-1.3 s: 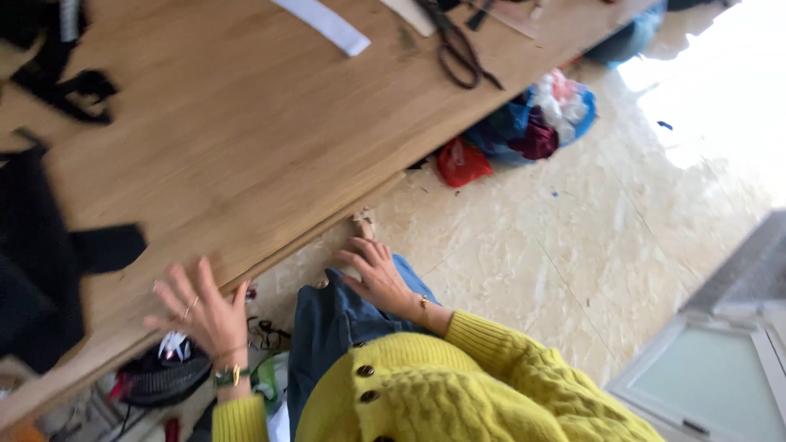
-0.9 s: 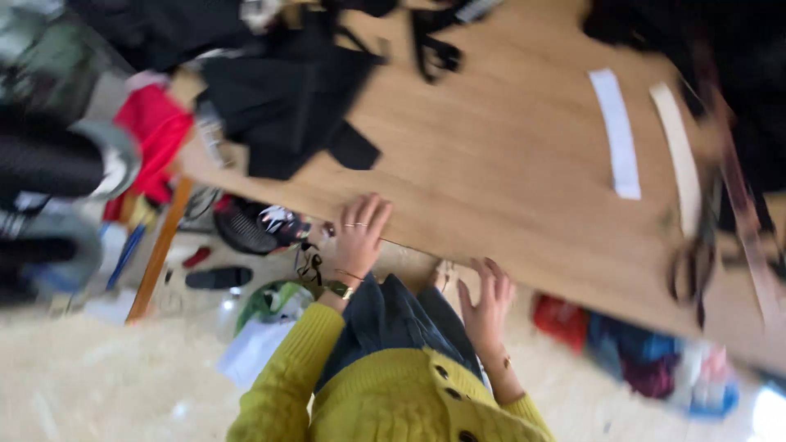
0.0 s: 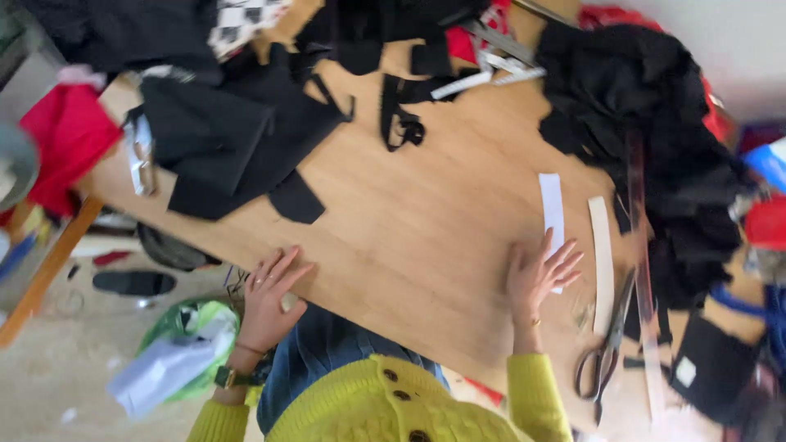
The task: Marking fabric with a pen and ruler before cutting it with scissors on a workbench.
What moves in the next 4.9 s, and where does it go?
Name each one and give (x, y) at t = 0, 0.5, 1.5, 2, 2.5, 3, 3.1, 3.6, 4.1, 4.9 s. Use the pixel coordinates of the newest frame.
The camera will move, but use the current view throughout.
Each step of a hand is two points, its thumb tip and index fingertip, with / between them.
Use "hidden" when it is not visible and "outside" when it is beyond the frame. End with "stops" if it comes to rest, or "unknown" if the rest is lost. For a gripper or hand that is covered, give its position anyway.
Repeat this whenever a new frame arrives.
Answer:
folded teal cloth: hidden hidden hidden outside outside outside outside (296, 87) (459, 231) (502, 249)
black cut fabric pieces: (233, 141) (233, 141) outside outside stops
white curved strip: (554, 227) (529, 198) (525, 187) (526, 180) (523, 179) (558, 124) (563, 123) (574, 144) stops
large tailor scissors: (609, 347) (609, 347) (609, 347) (609, 347) (609, 347) (609, 347) (609, 347) (609, 347) (610, 316) hidden
left hand: (303, 292)/(309, 261) (284, 176)/(253, 123) outside outside outside outside outside (377, 110)/(385, 113) (425, 199)/(416, 200) (497, 248)/(485, 224)
right hand: (512, 245)/(547, 229) (510, 215)/(527, 196) (506, 200)/(520, 187) (517, 201)/(521, 187) (514, 202)/(522, 192) (540, 147)/(567, 133) (535, 145)/(553, 137) (550, 323)/(586, 333) (594, 329)/(633, 329) (616, 299)/(626, 291)

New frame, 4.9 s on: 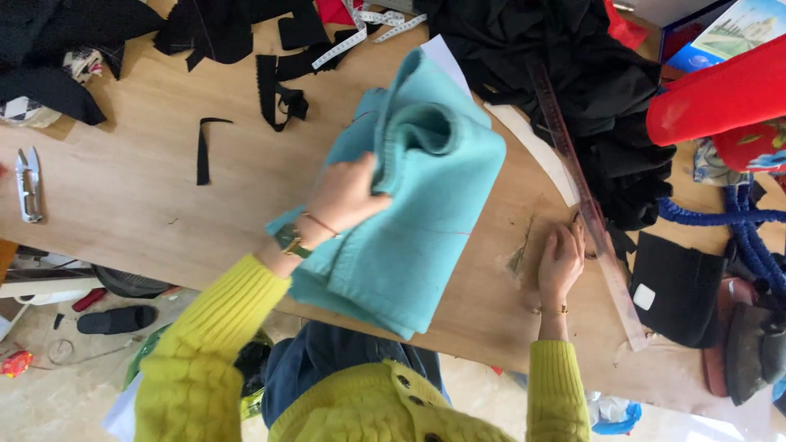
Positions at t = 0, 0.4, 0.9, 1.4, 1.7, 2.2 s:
folded teal cloth: (393, 203) (450, 225) (447, 230) (445, 229) (447, 230) (433, 240)
left hand: (386, 202)/(370, 180) (525, 305)/(538, 298) (450, 297)/(468, 270) (452, 305)/(470, 274) (453, 291)/(461, 257) (361, 234)/(348, 210)
right hand: (552, 235)/(560, 225) (553, 265)/(541, 245) (561, 311)/(574, 311) (577, 209)/(616, 203) (570, 185)/(594, 184) (362, 225)/(349, 199)

